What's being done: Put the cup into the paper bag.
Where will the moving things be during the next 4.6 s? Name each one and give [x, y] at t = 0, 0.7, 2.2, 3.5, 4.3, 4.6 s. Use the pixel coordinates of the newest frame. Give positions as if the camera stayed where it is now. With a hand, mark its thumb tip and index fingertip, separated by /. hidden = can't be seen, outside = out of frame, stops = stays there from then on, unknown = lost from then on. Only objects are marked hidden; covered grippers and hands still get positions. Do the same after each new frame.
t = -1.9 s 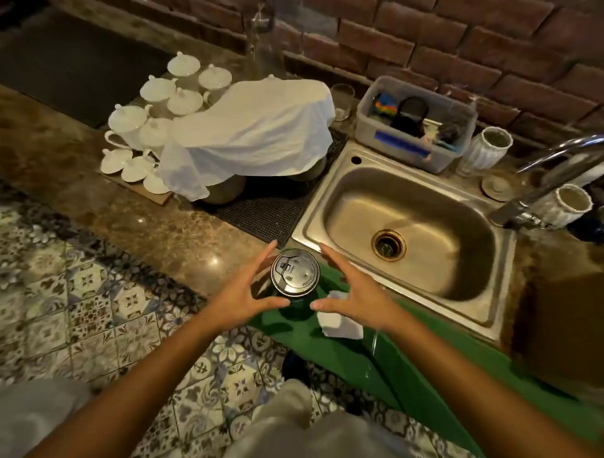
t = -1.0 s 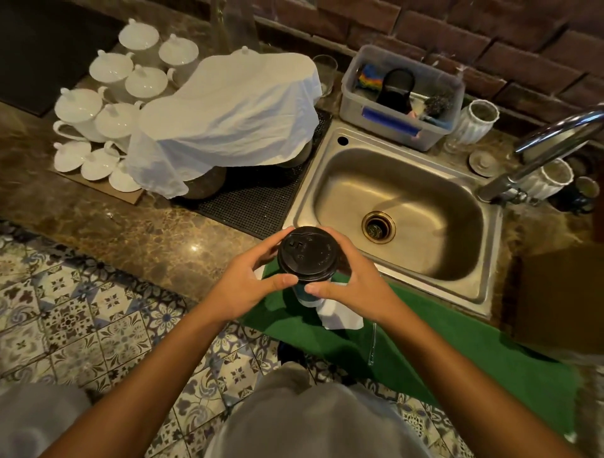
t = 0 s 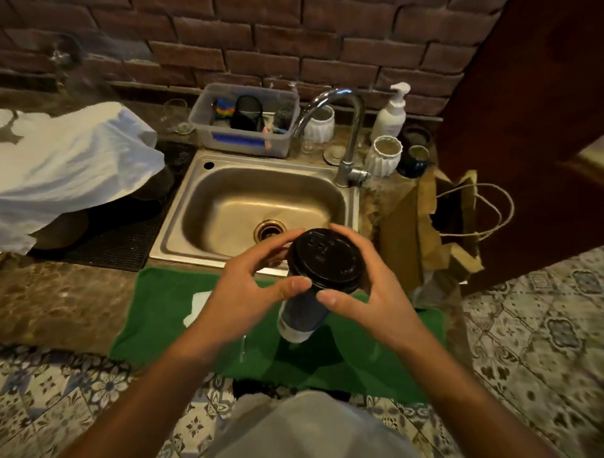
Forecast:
blue takeaway cup with black lid: [317, 279] [495, 314] [562, 250] [414, 311] [390, 305] [395, 299]
brown paper bag with handles: [432, 236] [432, 236] [414, 322] [402, 328] stops
left hand: [311, 279]/[304, 227] [451, 222]/[433, 185] [408, 285]/[408, 234] [361, 302]/[366, 247] [358, 303]/[362, 250] [358, 301]/[361, 249]
right hand: [317, 292]/[331, 224] [508, 321]/[501, 255] [589, 257]/[578, 204] [426, 336]/[399, 274] [412, 315]/[382, 268] [408, 317]/[381, 262]

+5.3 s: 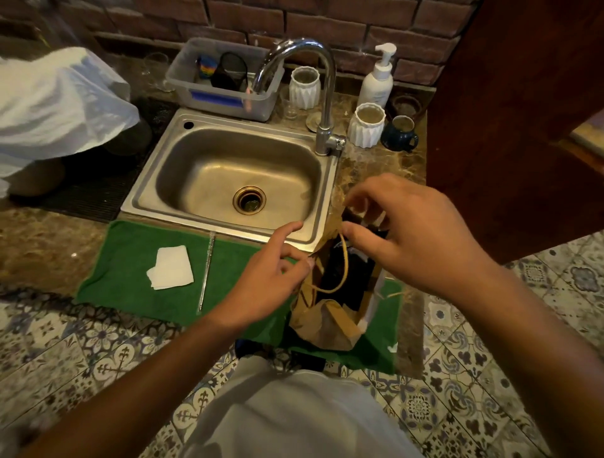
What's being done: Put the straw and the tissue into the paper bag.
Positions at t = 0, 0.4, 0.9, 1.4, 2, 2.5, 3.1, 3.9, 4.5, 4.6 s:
brown paper bag with handles: [334, 291] [351, 287] [351, 287] [351, 287] [351, 287] [351, 287] [351, 287] [351, 287] [342, 285] [341, 287]
plastic-wrapped straw: [206, 273] [206, 273] [206, 273] [206, 273] [206, 266] [213, 269] [210, 235] [396, 176] [453, 228] [453, 238]
white folded tissue: [171, 268] [171, 268] [171, 268] [171, 268] [175, 268] [177, 270] [158, 238] [283, 209] [309, 231] [313, 238]
left hand: [311, 258]/[301, 218] [209, 259]/[200, 231] [148, 265]/[135, 237] [153, 269]/[135, 246] [165, 270]/[152, 249] [163, 271]/[161, 271] [153, 247]/[146, 220] [287, 224]/[300, 206] [334, 268]/[316, 223] [318, 262]/[317, 227]
right hand: [340, 222]/[344, 198] [195, 254]/[202, 217] [166, 273]/[182, 248] [183, 279]/[203, 263] [198, 280]/[212, 281] [204, 280]/[215, 289] [208, 249]/[213, 222] [415, 203]/[381, 185] [492, 214]/[465, 209] [478, 222]/[458, 228]

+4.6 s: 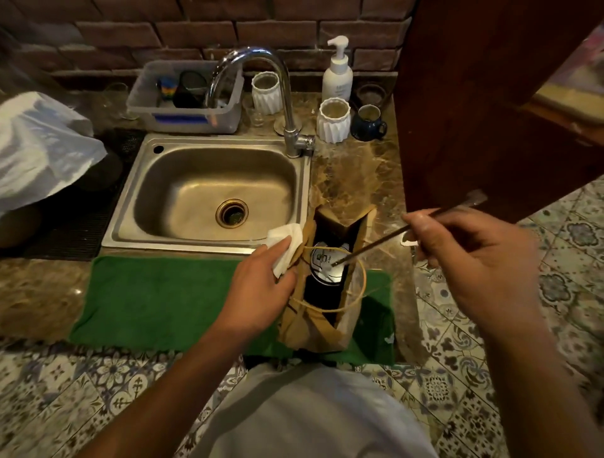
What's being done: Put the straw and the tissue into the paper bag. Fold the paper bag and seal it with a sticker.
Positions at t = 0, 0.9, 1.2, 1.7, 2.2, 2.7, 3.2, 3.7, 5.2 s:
brown paper bag with handles: [327, 288] [324, 288] [322, 288] [318, 293] [316, 298] [316, 300] [329, 288] [326, 288] [316, 265]
plastic-wrapped straw: [408, 229] [366, 247] hidden hidden hidden hidden hidden hidden hidden
white folded tissue: [285, 246] [280, 259] [275, 257] [273, 240] [271, 232] [310, 218] [312, 299] [306, 307] hidden
left hand: [294, 269]/[289, 234] [287, 269]/[301, 254] [277, 267]/[288, 249] [276, 272]/[283, 234] [271, 274]/[284, 228] [273, 275]/[277, 222] [265, 273]/[271, 227] [262, 270]/[264, 224] [297, 277]/[295, 230]
right hand: [426, 211]/[411, 219] [372, 230]/[370, 242] [327, 282]/[329, 275] [339, 225]/[345, 204] [273, 212]/[282, 220] [323, 200]/[317, 209] [314, 282]/[303, 276] [315, 299]/[302, 291] [323, 243]/[313, 255]

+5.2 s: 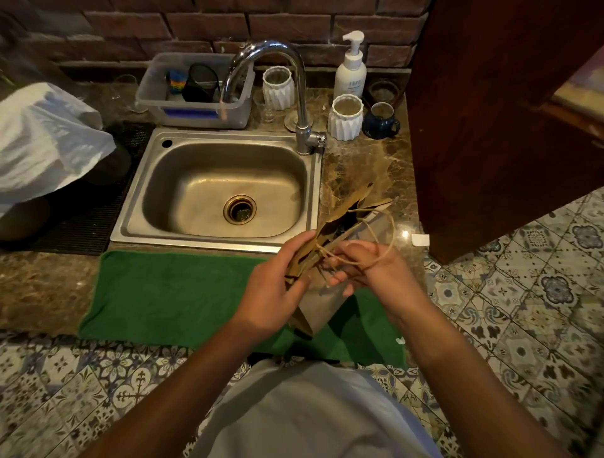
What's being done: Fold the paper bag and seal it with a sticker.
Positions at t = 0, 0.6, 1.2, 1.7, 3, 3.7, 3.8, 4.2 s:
brown paper bag with handles: [330, 264] [324, 264] [310, 280] [310, 280] [310, 292] [314, 283] stops
left hand: [315, 277]/[314, 230] [278, 244]/[285, 226] [261, 255]/[269, 240] [270, 258]/[271, 243] [313, 262]/[307, 257] [297, 259]/[301, 249] [295, 256]/[299, 248] [282, 256]/[284, 247]
right hand: [342, 243]/[331, 255] [364, 232]/[370, 188] [352, 245]/[336, 232] [361, 249]/[344, 238] [313, 262]/[312, 251] [330, 253]/[330, 245] [334, 249]/[333, 239] [345, 244]/[349, 235]

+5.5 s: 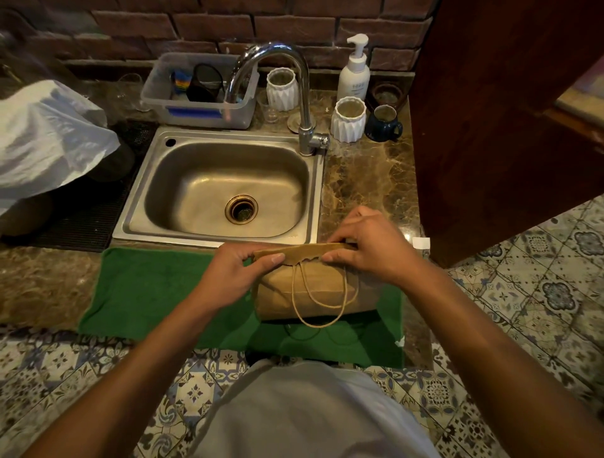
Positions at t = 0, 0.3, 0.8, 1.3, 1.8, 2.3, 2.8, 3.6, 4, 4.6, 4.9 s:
brown paper bag with handles: [314, 282] [315, 281] [305, 278] [306, 283] [307, 283] [305, 286] [302, 290] [295, 292] [288, 290] [306, 285] [307, 286]
small white sticker: [421, 244] [421, 244] [421, 244] [425, 243] [426, 243] [441, 211] [304, 228] [302, 269] [285, 260] [291, 275] [296, 281]
left hand: [281, 257]/[289, 251] [276, 256]/[285, 250] [263, 255]/[272, 252] [261, 265]/[268, 265] [261, 266]/[265, 269] [258, 269]/[262, 270] [259, 272]/[266, 268] [279, 262]/[281, 256] [269, 263]/[269, 266] [278, 292]/[277, 295] [289, 300]/[282, 307]
right hand: [322, 255]/[323, 243] [355, 251]/[356, 244] [423, 231]/[430, 226] [424, 242]/[427, 252] [427, 251]/[425, 254] [437, 218]/[435, 218] [310, 260]/[303, 226] [303, 258]/[307, 251] [301, 262]/[301, 267] [302, 285]/[302, 288] [303, 290]/[307, 294]

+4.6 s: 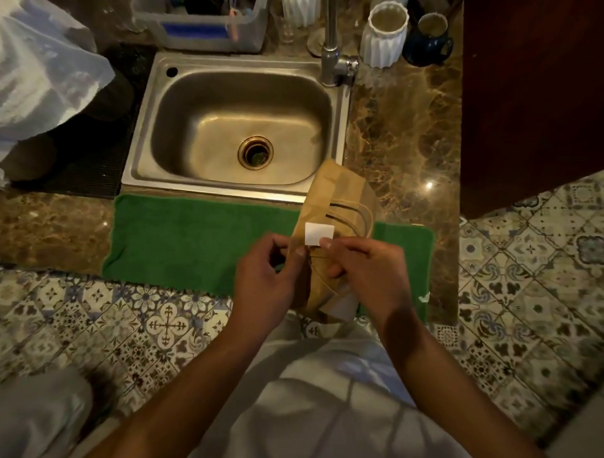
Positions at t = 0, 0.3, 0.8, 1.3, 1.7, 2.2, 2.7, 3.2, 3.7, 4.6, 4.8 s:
brown paper bag with handles: [330, 241] [332, 242] [327, 246] [326, 244] [325, 246] [326, 245] [328, 243] [330, 245] [332, 248] stops
small white sticker: [319, 234] [325, 243] [322, 251] [327, 247] [325, 249] [326, 247] [330, 242] [325, 245] [327, 250] stops
left hand: [300, 248]/[298, 250] [312, 257]/[304, 264] [314, 263]/[305, 275] [318, 250]/[327, 254] [308, 245]/[333, 248] [314, 243]/[337, 251] [319, 232]/[342, 253] [312, 232]/[319, 265] [313, 239]/[316, 265] [315, 237]/[307, 265] [316, 237]/[308, 265]
right hand: [327, 241]/[327, 244] [327, 247]/[332, 250] [319, 245]/[330, 254] [321, 245]/[338, 262] [336, 243]/[342, 255] [324, 243]/[334, 258] [332, 244]/[345, 261] [323, 237]/[360, 254] [330, 232]/[353, 255] [338, 235]/[358, 261] [330, 238]/[353, 256]

